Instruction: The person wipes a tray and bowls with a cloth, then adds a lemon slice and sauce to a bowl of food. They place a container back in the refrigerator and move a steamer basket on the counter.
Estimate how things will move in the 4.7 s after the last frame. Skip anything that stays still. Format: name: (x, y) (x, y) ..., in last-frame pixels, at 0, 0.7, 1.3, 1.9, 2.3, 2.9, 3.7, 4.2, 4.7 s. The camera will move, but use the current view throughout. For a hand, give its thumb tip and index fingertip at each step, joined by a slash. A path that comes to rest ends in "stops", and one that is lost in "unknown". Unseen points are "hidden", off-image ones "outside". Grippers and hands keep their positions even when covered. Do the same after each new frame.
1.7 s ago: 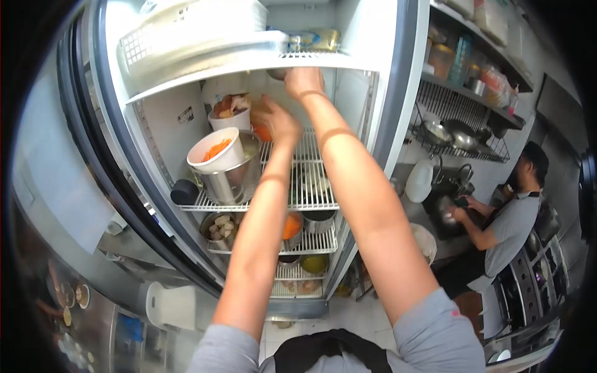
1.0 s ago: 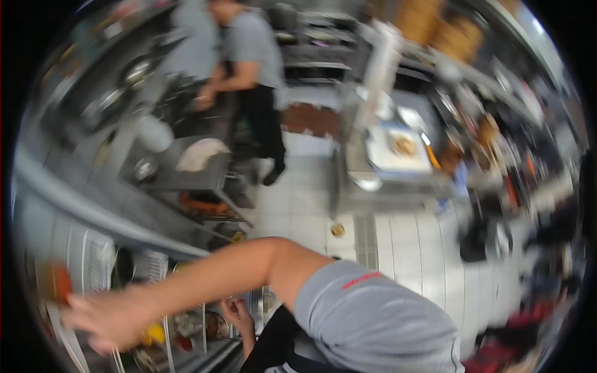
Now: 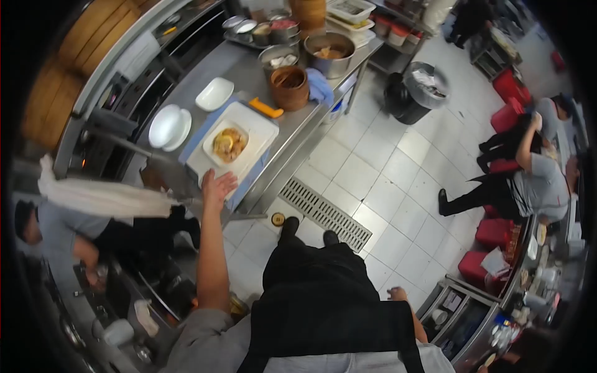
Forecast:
white square bowl of food with lemon slice: (229, 144) (230, 145) (315, 164) (452, 194) (490, 253) (484, 333) (484, 345) (484, 345) hidden
left hand: (209, 169)/(219, 168) (236, 166)/(229, 158) (300, 175)/(298, 167) (439, 189)/(441, 184) (486, 240)/(487, 240) (484, 325)/(484, 324) (458, 279)/(457, 273) (406, 248)/(401, 248) (277, 324)/(266, 320)
right hand: (388, 294)/(387, 289) (371, 305)/(377, 304) (385, 341)/(386, 339) (389, 333)/(388, 334) (349, 321)/(343, 324) (403, 343)/(401, 340) (402, 338)/(402, 336) (438, 303)/(436, 303) (420, 265)/(418, 263)

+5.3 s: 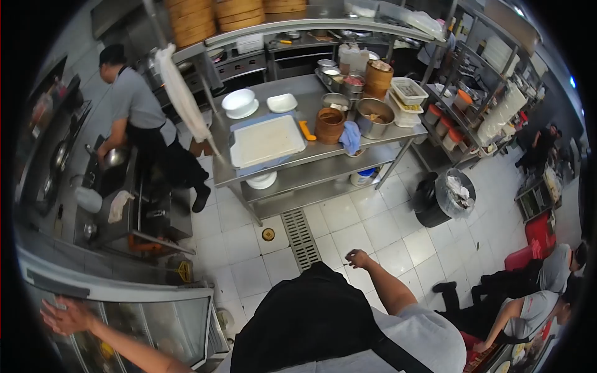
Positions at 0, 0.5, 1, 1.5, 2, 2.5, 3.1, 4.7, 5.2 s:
small dark bamboo steamer basket stack: (329, 125) (329, 125) (330, 125) (330, 126) (334, 115) outside (285, 5) stops
glass refrigerator door: (131, 331) (134, 287) (127, 280) (120, 272) (120, 272) (120, 272) (120, 272) (177, 336) outside
left hand: (49, 293)/(41, 295) (65, 275)/(52, 276) (195, 190)/(189, 186) (324, 112)/(319, 118) (325, 103)/(319, 102) outside outside unknown
right hand: (345, 255)/(346, 255) (344, 229)/(342, 226) (337, 146)/(343, 137) (331, 144)/(344, 123) (337, 137)/(343, 113) (321, 20)/(331, 3) (300, 12)/outside (309, 6)/(315, 5) (333, 7)/(331, 1)

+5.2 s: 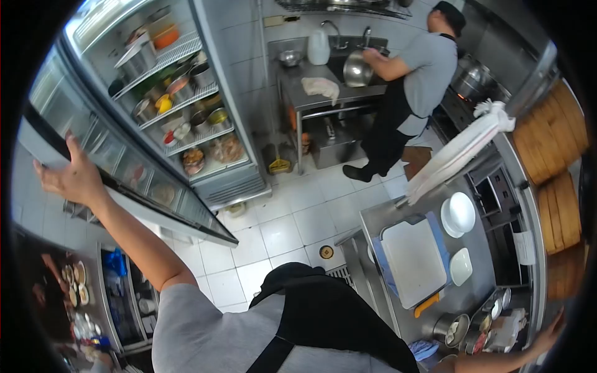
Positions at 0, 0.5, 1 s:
glass refrigerator door: (117, 159) (121, 173) (121, 173)
left hand: (73, 132)/(41, 159) (198, 153)/(195, 144) (219, 154)/(218, 159)

